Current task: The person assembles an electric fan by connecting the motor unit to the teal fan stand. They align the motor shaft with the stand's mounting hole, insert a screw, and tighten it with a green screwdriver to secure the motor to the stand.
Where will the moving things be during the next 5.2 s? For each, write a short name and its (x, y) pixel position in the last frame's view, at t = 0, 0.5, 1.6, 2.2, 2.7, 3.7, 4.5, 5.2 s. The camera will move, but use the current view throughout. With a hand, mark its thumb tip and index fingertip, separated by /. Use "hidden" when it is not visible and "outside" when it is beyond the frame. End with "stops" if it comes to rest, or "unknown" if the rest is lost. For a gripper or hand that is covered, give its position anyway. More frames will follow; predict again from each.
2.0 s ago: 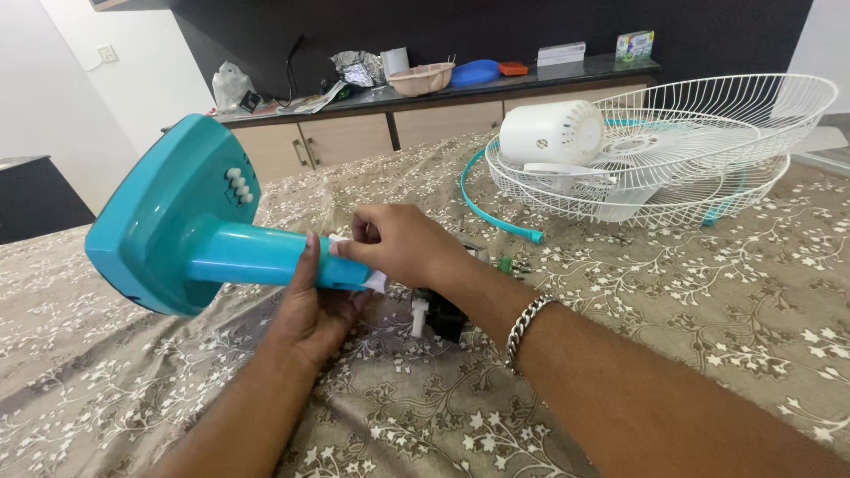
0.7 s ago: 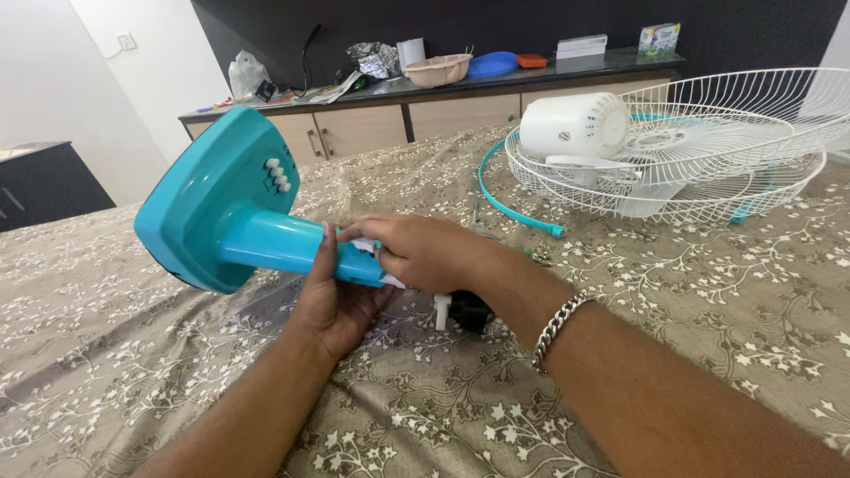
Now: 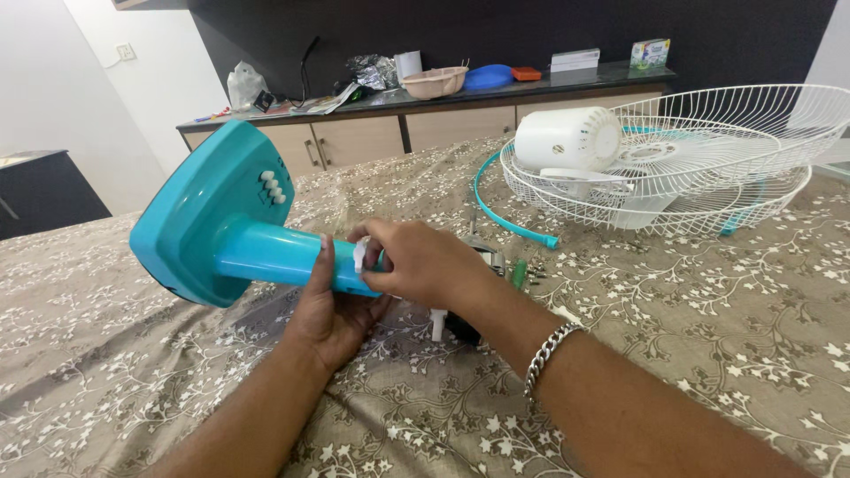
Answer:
teal fan stand: (242, 242) (246, 241) (251, 239) (250, 245) (246, 259) (274, 245) (278, 249) (272, 243)
green screwdriver: (518, 270) hidden (519, 277) (503, 239) (488, 204) (506, 155) (437, 196) (422, 210)
left hand: (323, 240)/(359, 243) (345, 246)/(361, 242) (343, 246)/(359, 249) (340, 245)/(359, 250) (340, 244)/(360, 250) (372, 242)/(390, 242) (373, 244)/(389, 247) (377, 244)/(392, 240)
right hand: (363, 282)/(355, 241) (408, 164)/(408, 174) (509, 266)/(531, 269) (478, 221)/(494, 246) (471, 224)/(476, 228) (505, 161)/(520, 161) (430, 187)/(429, 187) (397, 210)/(417, 193)

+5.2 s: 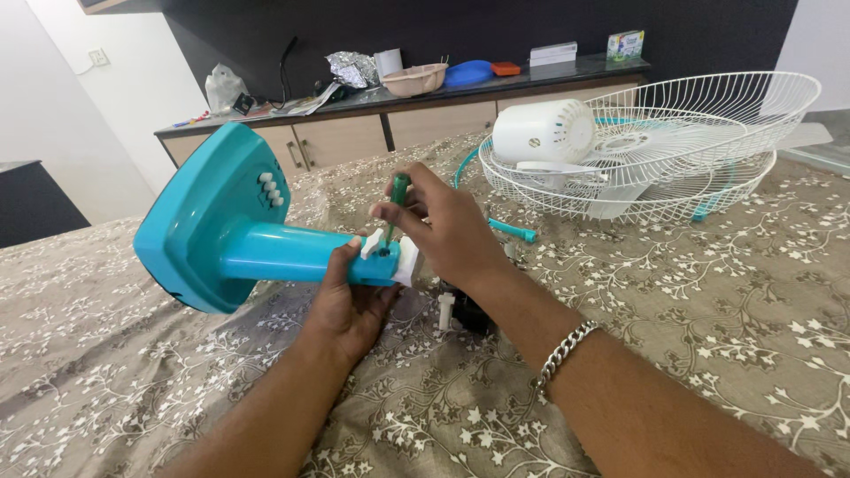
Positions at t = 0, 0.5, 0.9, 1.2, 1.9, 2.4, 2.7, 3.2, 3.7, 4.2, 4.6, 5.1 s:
green screwdriver: (394, 206) (388, 205) (385, 215) (373, 220) (377, 213) (380, 210) (381, 217) (374, 213) (370, 217) (369, 214) stops
right hand: (370, 206)/(391, 189) (379, 205)/(366, 156) (369, 206)/(353, 159) (359, 218)/(339, 179) (364, 223)/(349, 156) (373, 212)/(353, 156) (373, 225)/(355, 171) (378, 220)/(348, 160) (359, 226)/(340, 186) (361, 230)/(344, 180) (369, 216)/(361, 159) (364, 221)/(364, 162)

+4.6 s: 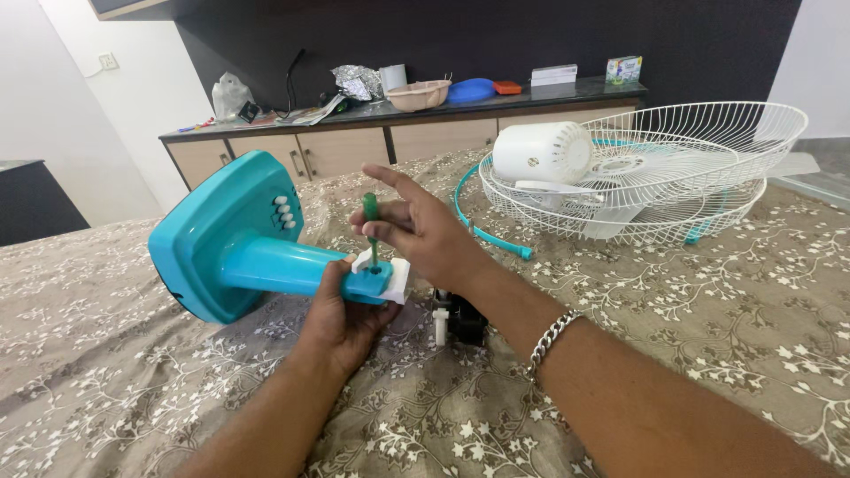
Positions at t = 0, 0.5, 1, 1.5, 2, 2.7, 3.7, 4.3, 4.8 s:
green screwdriver: (373, 228) (377, 224) (374, 228) (373, 226) (372, 227) (371, 229) (381, 229) (495, 195) (550, 257)
left hand: (347, 258)/(366, 259) (347, 260)/(364, 261) (345, 259)/(366, 260) (346, 259)/(366, 260) (345, 258)/(365, 258) (347, 260)/(365, 262) (346, 261)/(365, 261) (341, 257)/(357, 256) (333, 251)/(350, 252)
right hand: (374, 231)/(369, 176) (369, 235)/(372, 179) (370, 232)/(357, 207) (360, 231)/(363, 200) (372, 231)/(362, 171) (364, 228)/(365, 206) (374, 235)/(372, 219) (478, 167)/(485, 161) (542, 267)/(555, 252)

